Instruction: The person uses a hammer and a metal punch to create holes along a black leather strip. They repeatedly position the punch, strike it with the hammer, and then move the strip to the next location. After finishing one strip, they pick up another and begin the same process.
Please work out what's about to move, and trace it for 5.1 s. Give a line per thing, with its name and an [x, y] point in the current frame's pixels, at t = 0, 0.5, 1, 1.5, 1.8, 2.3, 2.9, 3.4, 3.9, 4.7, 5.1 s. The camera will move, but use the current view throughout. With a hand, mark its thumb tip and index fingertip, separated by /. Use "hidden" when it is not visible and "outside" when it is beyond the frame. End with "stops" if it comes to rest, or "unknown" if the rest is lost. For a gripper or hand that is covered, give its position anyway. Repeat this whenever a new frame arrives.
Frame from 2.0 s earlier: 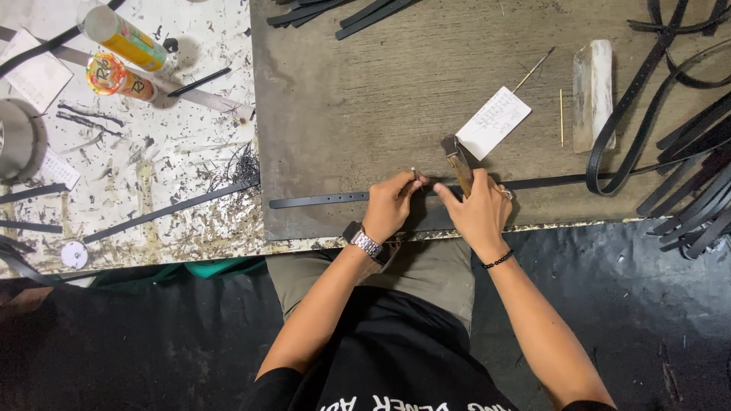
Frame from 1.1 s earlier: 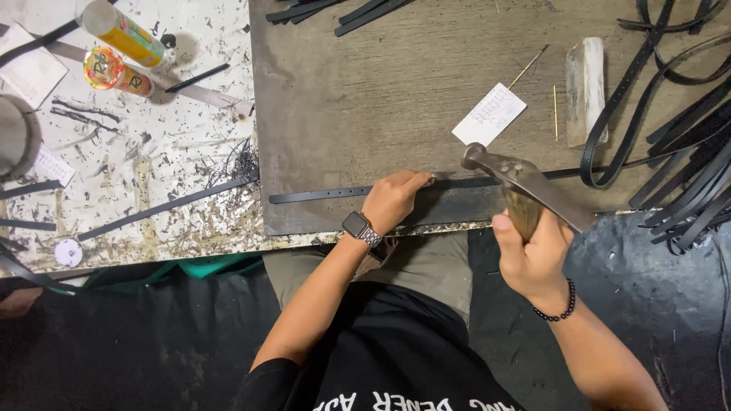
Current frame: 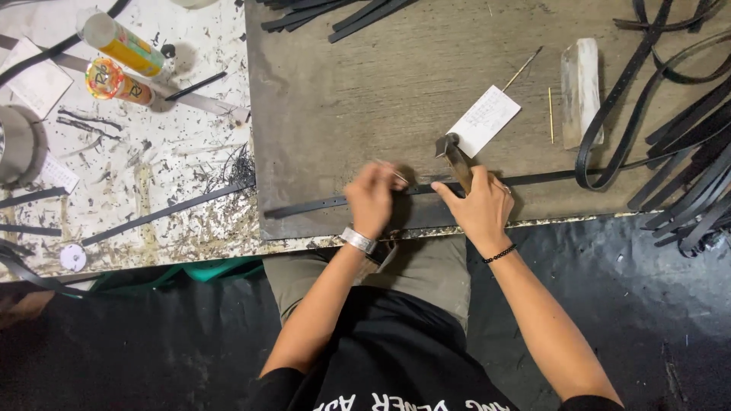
hammer with wooden handle: [458, 161] [454, 162] [454, 164] [454, 163] [455, 164] [479, 197] [492, 176] [460, 162] [443, 126] [447, 136] [447, 136]
thin metal punch: [400, 177] [410, 173] [411, 173] [412, 172] [415, 174] [433, 176] [437, 173] [361, 144] [369, 149] [535, 121] [556, 123]
black leather strip: [520, 179] [524, 177] [523, 176] [523, 178] [522, 179] [527, 185] [523, 183] [507, 183] [471, 174] [471, 174] [451, 179]
left hand: [388, 167]/[394, 170] [416, 170]/[420, 174] [420, 175]/[422, 176] [419, 175]/[422, 176] [422, 177]/[423, 182] [423, 181]/[433, 182] [423, 181]/[431, 183] [361, 144]/[367, 147] [372, 160]/[368, 157] [333, 232]/[333, 225] [318, 221]/[317, 212]
right hand: [438, 183]/[469, 176] [437, 183]/[469, 174] [440, 180]/[470, 173] [441, 180]/[470, 173] [443, 180]/[469, 174] [469, 212]/[486, 219] [476, 204]/[490, 204] [440, 182]/[472, 177] [445, 146]/[457, 133] [488, 149]/[486, 154] [413, 211]/[401, 206]

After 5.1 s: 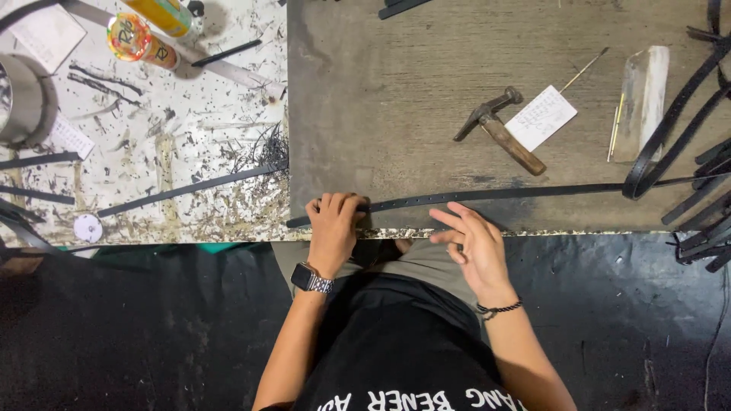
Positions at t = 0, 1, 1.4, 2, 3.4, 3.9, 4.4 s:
black leather strip: [531, 192] [540, 236] outside outside hidden hidden hidden
left hand: [358, 211]/[359, 202] [249, 215]/[261, 216] outside [431, 126]/[435, 109] [513, 174]/[528, 163] stops

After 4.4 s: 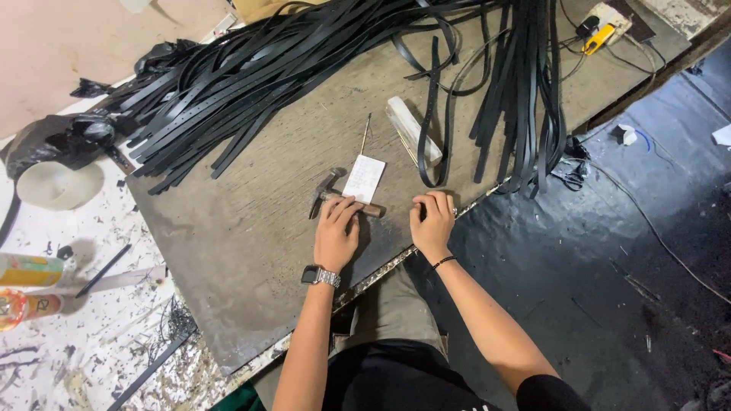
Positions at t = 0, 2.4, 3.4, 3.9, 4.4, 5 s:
right hand: [420, 204]/[416, 206] [631, 33]/[647, 13] [539, 100]/[552, 91] [543, 92]/[554, 83] [551, 136]/[553, 130] [540, 174]/[538, 176]

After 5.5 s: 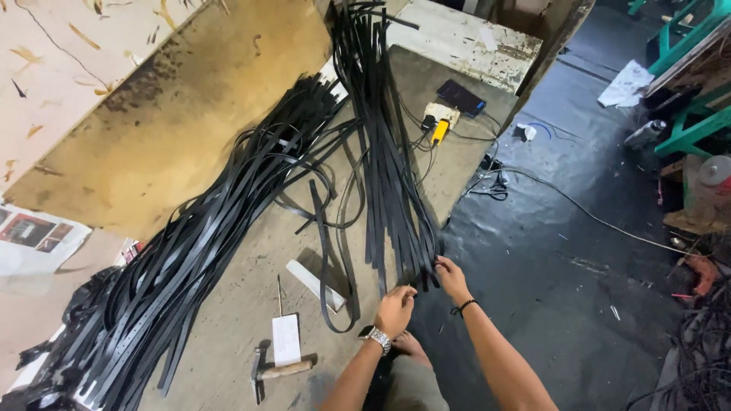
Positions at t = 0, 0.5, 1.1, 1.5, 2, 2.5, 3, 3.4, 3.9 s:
black leather strip: [409, 183] [401, 191] [400, 175] [385, 192] [345, 264] [331, 330] [332, 375] [337, 356] [323, 378]
left hand: [411, 297]/[415, 293] [410, 296]/[415, 292] [403, 297]/[408, 293] [392, 295]/[391, 291] outside/[297, 403] outside outside outside outside
right hand: [437, 264]/[438, 258] [438, 275]/[439, 273] [425, 248]/[428, 248] [391, 310]/[392, 295] [346, 333]/[345, 336] [327, 357]/[331, 364] [314, 398]/[313, 395] [315, 396]/[314, 393] [311, 403]/[311, 399]

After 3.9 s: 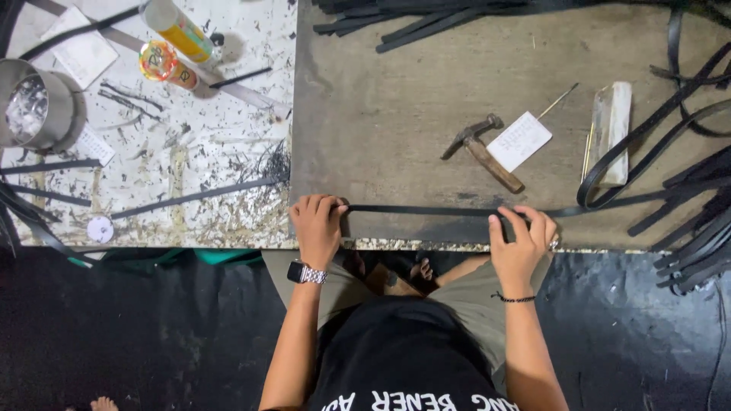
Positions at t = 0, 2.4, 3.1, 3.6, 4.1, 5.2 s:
black leather strip: [565, 211] [471, 58] [417, 33] [415, 51] [415, 51] [410, 37]
black leather strip with holes: [586, 204] [586, 204] [586, 204] [612, 187] [512, 219] [407, 7]
left hand: [344, 203]/[338, 204] [351, 226]/[354, 226] [403, 195]/[398, 191] [379, 191]/[382, 181] [430, 251]/[428, 240] [386, 187]/[399, 182]
right hand: [493, 213]/[500, 210] outside [564, 171]/[554, 174] [606, 189]/[614, 191] [479, 241]/[472, 243] unknown

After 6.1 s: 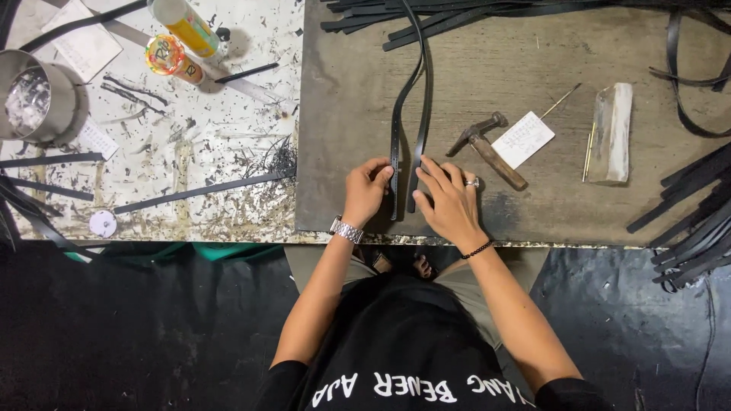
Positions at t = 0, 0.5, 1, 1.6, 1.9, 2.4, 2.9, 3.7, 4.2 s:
black leather strip: [409, 82] [415, 87] [417, 85] [416, 83] [418, 63] [418, 69] [413, 79] [420, 92] [410, 120]
black leather strip with holes: [428, 82] [402, 93] [404, 92] [403, 92] [414, 69] [427, 67] [419, 76] [428, 89] [418, 116]
left hand: [390, 169]/[389, 163] [403, 175]/[400, 165] [409, 177]/[402, 167] [421, 202]/[412, 187] [409, 204]/[408, 187] [375, 198]/[383, 188] [365, 209]/[376, 200] [382, 205]/[389, 193] [410, 245]/[400, 228]
right hand: [415, 191]/[420, 174] [416, 213]/[412, 182] [407, 220]/[411, 189] [440, 181]/[420, 179] [424, 143]/[405, 134] [431, 154]/[426, 147] [436, 171]/[432, 164] [453, 193]/[453, 181] [423, 237]/[420, 220]

